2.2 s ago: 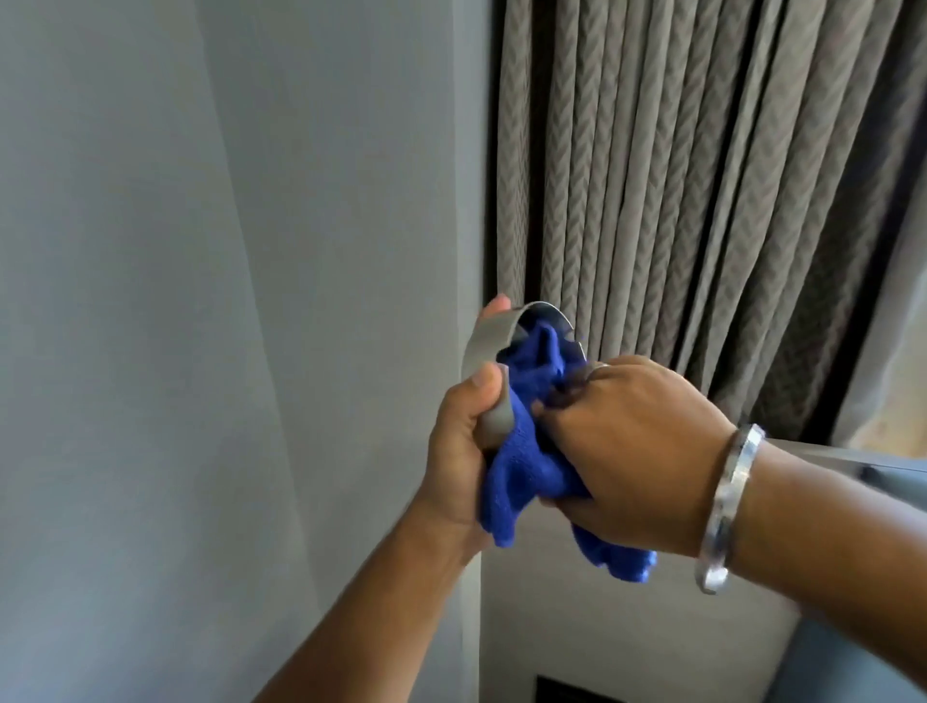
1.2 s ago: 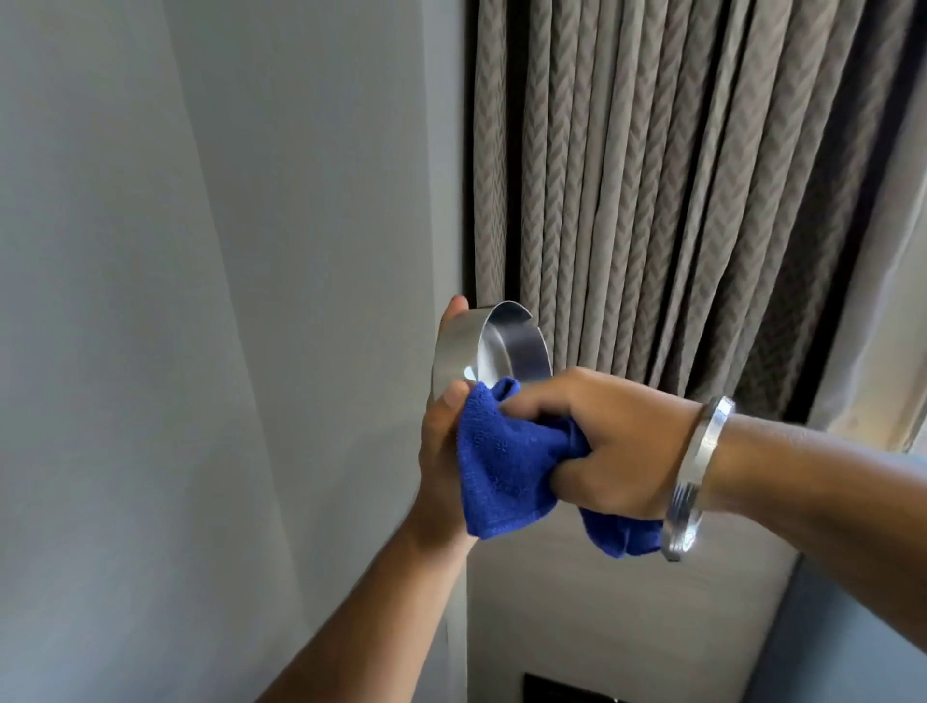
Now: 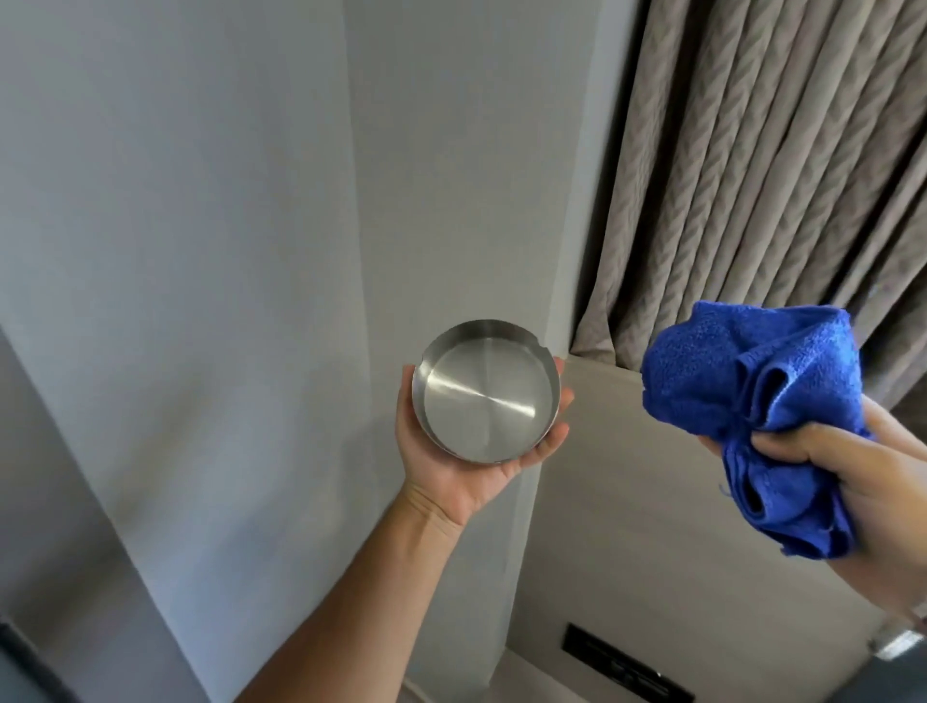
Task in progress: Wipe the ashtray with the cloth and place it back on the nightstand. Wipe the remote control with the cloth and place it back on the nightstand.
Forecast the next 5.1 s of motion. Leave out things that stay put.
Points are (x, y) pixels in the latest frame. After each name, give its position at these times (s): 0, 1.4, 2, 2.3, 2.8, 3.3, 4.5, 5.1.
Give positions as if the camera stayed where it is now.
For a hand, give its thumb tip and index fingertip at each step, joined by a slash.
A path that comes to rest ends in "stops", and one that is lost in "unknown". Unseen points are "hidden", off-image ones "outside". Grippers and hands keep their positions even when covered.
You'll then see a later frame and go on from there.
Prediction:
blue cloth: (765, 399) (739, 482) outside outside outside outside (580, 536) (543, 480)
round steel ashtray: (487, 391) (477, 460) outside outside outside outside stops
black remote control: hidden outside outside outside outside outside (572, 556) (495, 400)
left hand: (443, 362)/(537, 359) (429, 430)/(498, 435) outside outside outside outside (577, 416)/(621, 456) (454, 296)/(519, 307)
right hand: (755, 448)/(738, 389) (737, 510)/(700, 455) outside outside outside outside (576, 585)/(557, 476) (581, 508)/(550, 487)

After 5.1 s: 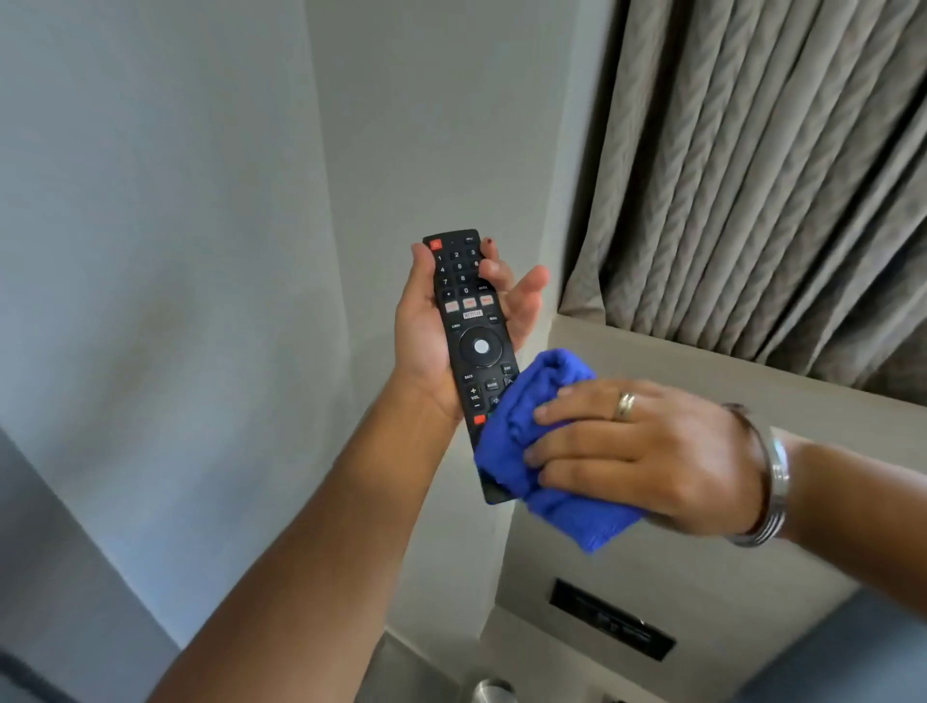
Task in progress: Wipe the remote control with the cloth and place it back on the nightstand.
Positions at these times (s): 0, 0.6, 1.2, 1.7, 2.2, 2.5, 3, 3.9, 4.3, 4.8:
blue cloth: (533, 442) (553, 366) (561, 345) (563, 386) (577, 423) (566, 429) (563, 454) (589, 555) (602, 580) (595, 574)
black remote control: (479, 355) (547, 366) (538, 370) (508, 362) (514, 374) (529, 373) (535, 382) (508, 412) (516, 424) (537, 445)
left hand: (433, 246)/(505, 256) (496, 228)/(570, 253) (488, 234)/(565, 255) (464, 234)/(551, 251) (468, 238)/(556, 253) (472, 237)/(556, 256) (482, 238)/(569, 255) (453, 294)/(523, 306) (463, 304)/(538, 314) (498, 311)/(570, 327)
right hand: (574, 470)/(541, 449) (566, 352)/(539, 338) (585, 322)/(555, 325) (578, 384)/(551, 376) (598, 419)/(571, 407) (586, 427)/(572, 416) (568, 449)/(543, 436) (609, 551)/(577, 525) (607, 583)/(578, 557) (611, 597)/(565, 562)

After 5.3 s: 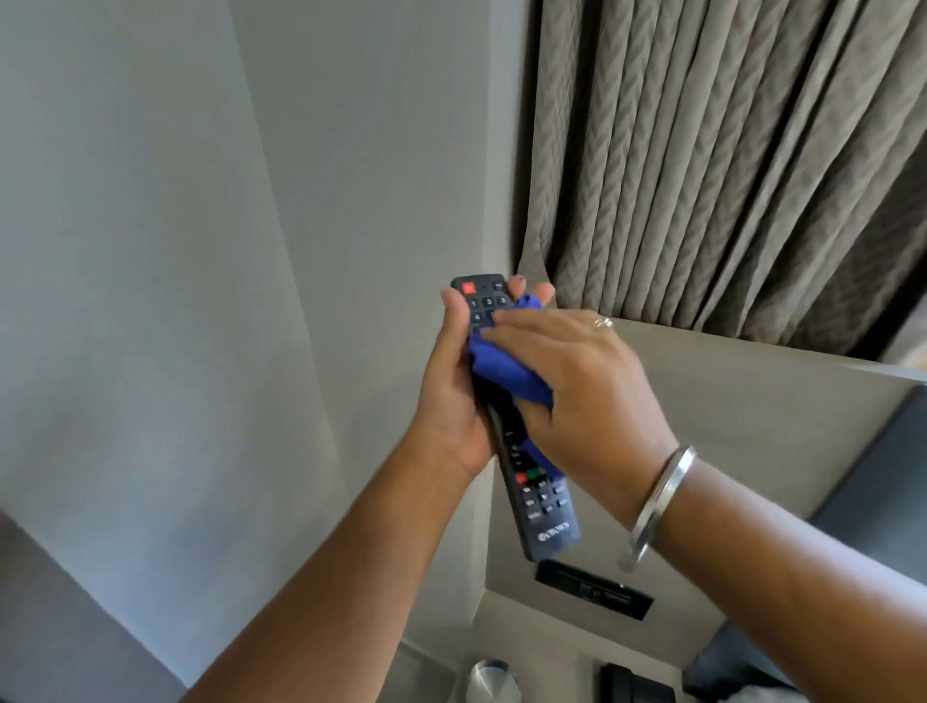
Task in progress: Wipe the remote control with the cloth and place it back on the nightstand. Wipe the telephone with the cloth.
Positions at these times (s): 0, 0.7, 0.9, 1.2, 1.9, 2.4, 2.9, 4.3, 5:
blue cloth: (513, 368) outside outside (682, 702) outside outside outside outside outside
black remote control: (508, 416) (534, 555) (546, 664) outside outside (583, 668) stops
black corded telephone: (637, 687) (637, 687) (637, 687) (637, 687) (637, 687) outside outside outside outside
left hand: (464, 293)/(535, 300) (513, 484)/(550, 512) (540, 597)/(561, 637) (551, 645)/(553, 679) (562, 653)/(551, 648) (628, 653)/(623, 669) (633, 659)/(626, 679) stops
right hand: (523, 385)/(488, 349) outside/(594, 683) outside (683, 702)/(681, 675) outside outside outside outside outside

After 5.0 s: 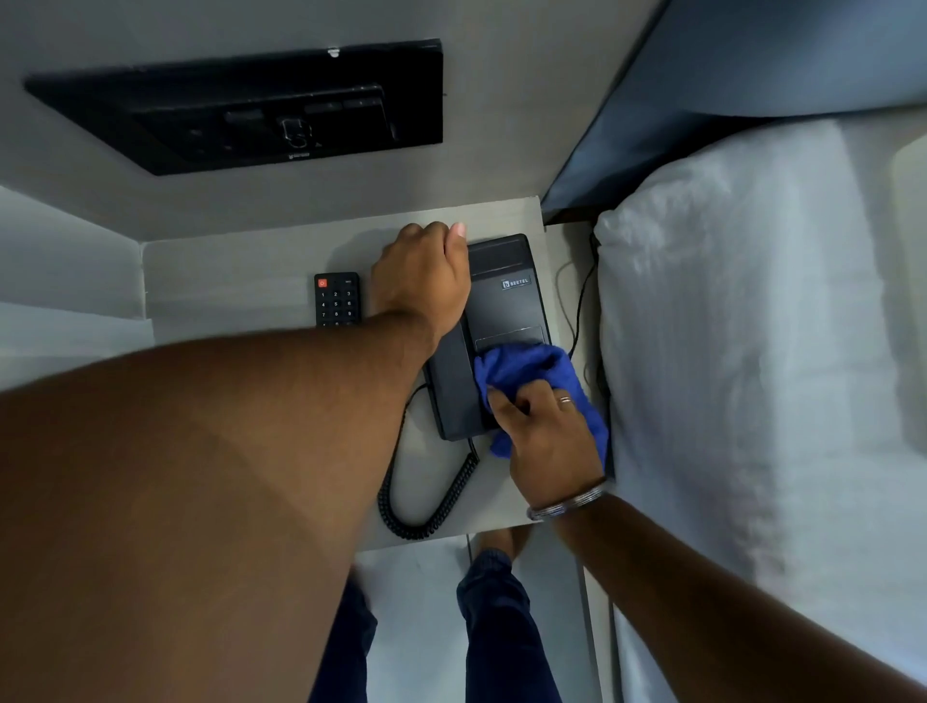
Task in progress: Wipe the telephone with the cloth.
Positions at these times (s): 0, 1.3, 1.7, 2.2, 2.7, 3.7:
blue cloth: (536, 383) (562, 398) (520, 329) (541, 304) (471, 354) (481, 449)
left hand: (450, 224)/(440, 254) (453, 225)/(442, 255) (452, 223)/(445, 254) (436, 245)/(439, 238) (432, 244)/(444, 242) (461, 410)/(473, 397)
right hand: (524, 445)/(502, 395) (555, 440)/(540, 393) (499, 372)/(474, 330) (553, 331)/(525, 293) (478, 416)/(417, 379) (514, 479)/(519, 458)

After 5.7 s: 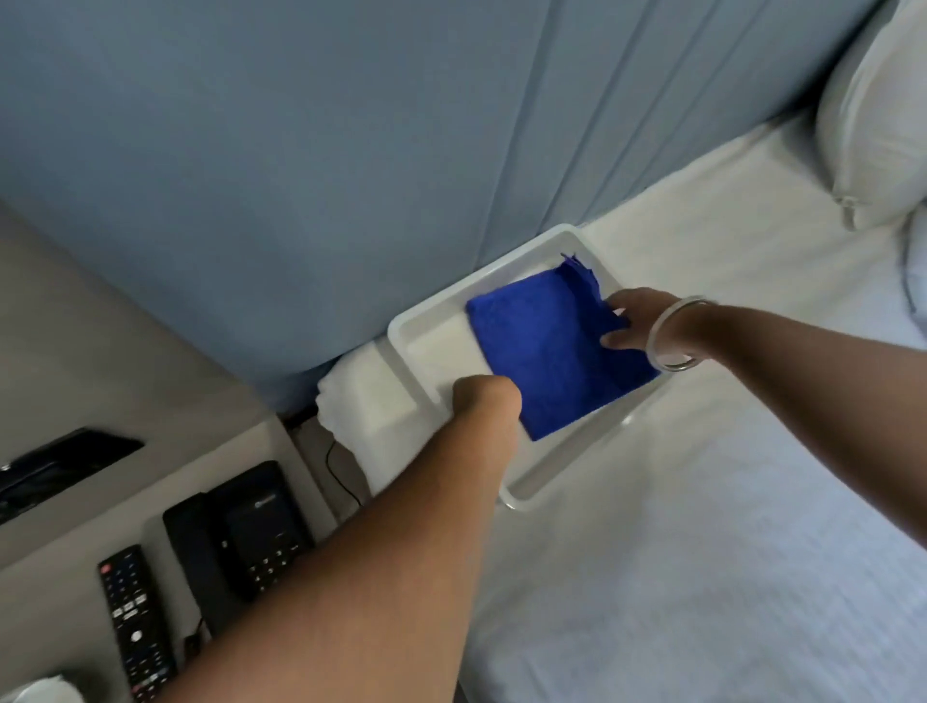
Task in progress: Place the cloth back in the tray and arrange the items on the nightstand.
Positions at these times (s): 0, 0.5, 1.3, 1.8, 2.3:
blue cloth: (558, 348) (539, 342) (462, 377) (462, 377) hidden
right hand: (604, 339)/(610, 312) (560, 355)/(553, 310) (275, 529)/(263, 481) (277, 564)/(277, 502) outside/(140, 644)

